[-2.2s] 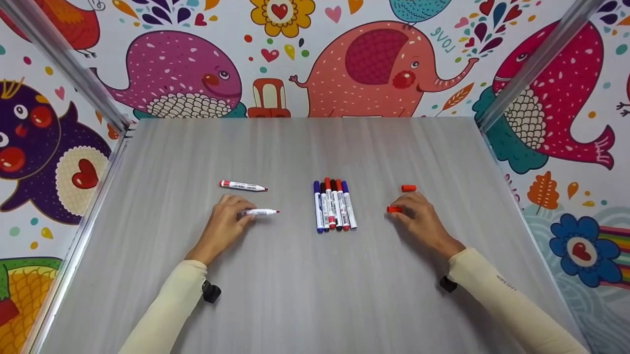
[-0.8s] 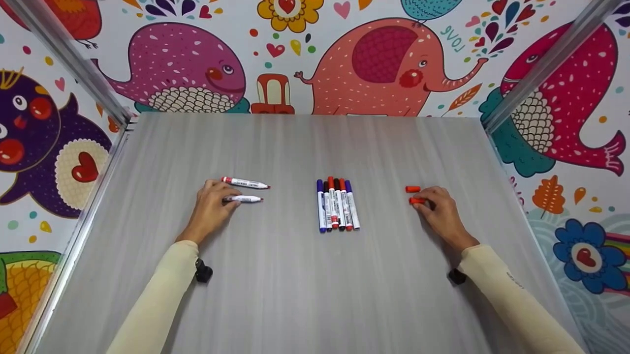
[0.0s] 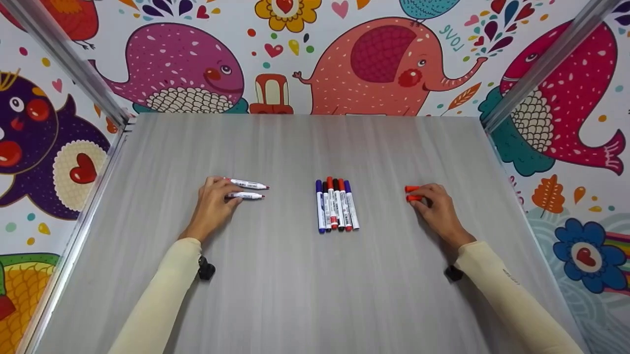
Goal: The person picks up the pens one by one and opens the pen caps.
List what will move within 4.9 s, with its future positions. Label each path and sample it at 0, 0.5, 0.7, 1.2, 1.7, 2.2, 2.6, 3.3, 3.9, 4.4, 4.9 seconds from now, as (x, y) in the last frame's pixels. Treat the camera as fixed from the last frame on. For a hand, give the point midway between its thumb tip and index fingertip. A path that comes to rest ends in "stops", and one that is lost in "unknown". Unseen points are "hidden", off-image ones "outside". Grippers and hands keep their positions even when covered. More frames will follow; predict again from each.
left hand: (241, 201) (243, 200) (243, 200) (242, 199) (245, 199) (249, 198) (261, 204) (281, 210) (300, 219) (311, 228) (317, 229)
right hand: (410, 204) (410, 203) (410, 203) (409, 201) (409, 200) (406, 198) (401, 195) (383, 194) (366, 195) (354, 197) (343, 198)

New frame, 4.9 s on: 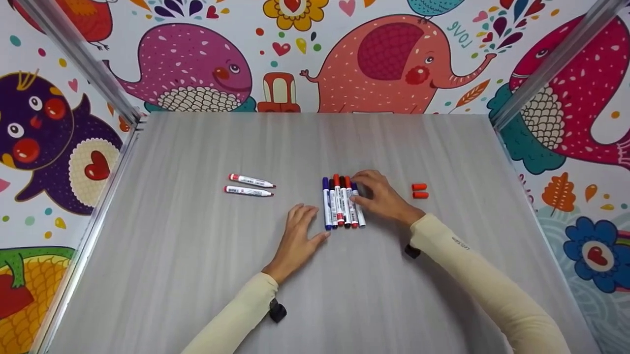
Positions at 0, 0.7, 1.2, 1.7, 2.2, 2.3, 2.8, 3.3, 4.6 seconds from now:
blue marker cap: (326, 183) (326, 183) (326, 183) (326, 183) (326, 183) (325, 184) (333, 179) (346, 179) (357, 206)
left hand: (324, 226) (330, 223) (331, 224) (331, 223) (329, 222) (330, 222) (327, 219) (324, 214) (333, 211)
right hand: (349, 195) (338, 190) (331, 190) (327, 190) (325, 191) (324, 191) (333, 182) (347, 181) (355, 212)

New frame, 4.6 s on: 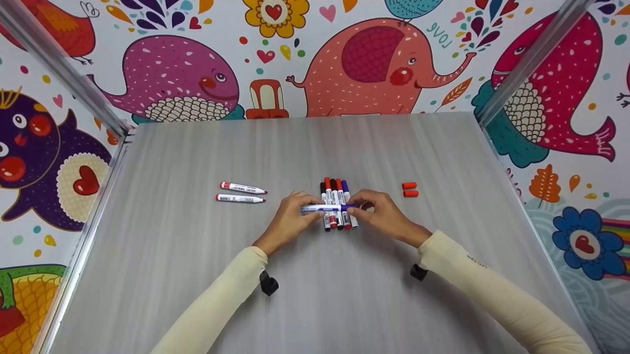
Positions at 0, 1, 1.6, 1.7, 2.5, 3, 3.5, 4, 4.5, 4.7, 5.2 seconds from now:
blue marker cap: (348, 207) (350, 209) (352, 209) (352, 208) (350, 210) (350, 210) (349, 211) (349, 212) (353, 209) (358, 205) (363, 204)

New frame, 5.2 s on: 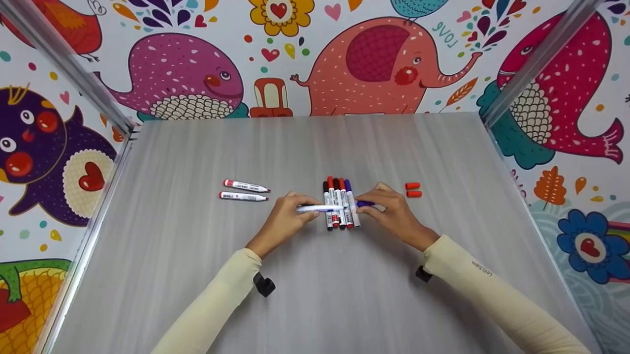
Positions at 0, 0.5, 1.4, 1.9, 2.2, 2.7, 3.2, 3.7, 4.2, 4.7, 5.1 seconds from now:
white marker with blue tip: (319, 208) (308, 210) (287, 211) (278, 212) (274, 212) (265, 211) (257, 212) (252, 212) (249, 211) stops
blue marker cap: (365, 204) (368, 202) (374, 204) (378, 204) (381, 203) (385, 203) (395, 204) (407, 206) (414, 202) stops
left hand: (320, 215) (309, 216) (285, 218) (274, 219) (271, 219) (262, 219) (255, 219) (248, 218) (244, 217) stops
right hand: (355, 212) (361, 209) (370, 212) (375, 211) (378, 211) (380, 210) (392, 211) (403, 212) (410, 209) stops

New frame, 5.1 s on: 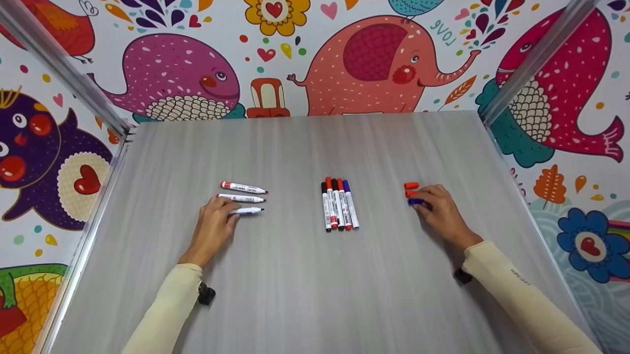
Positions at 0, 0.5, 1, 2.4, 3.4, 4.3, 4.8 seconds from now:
left hand: (239, 215) (238, 215) (238, 214) (238, 212) (271, 222) (288, 228) (300, 227)
right hand: (412, 207) (412, 205) (413, 204) (415, 202) (402, 200) (378, 200) (364, 201)

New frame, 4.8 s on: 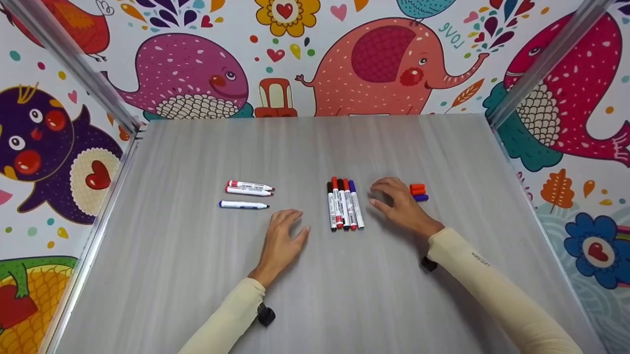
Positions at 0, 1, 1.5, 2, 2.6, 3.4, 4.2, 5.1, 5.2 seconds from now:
left hand: (306, 225) (327, 227) (329, 226) (333, 226) (334, 225) (329, 224) (326, 211) (337, 217) (338, 218)
right hand: (369, 201) (352, 200) (343, 199) (335, 196) (327, 195) (333, 189) (344, 199) (348, 218) (348, 220)

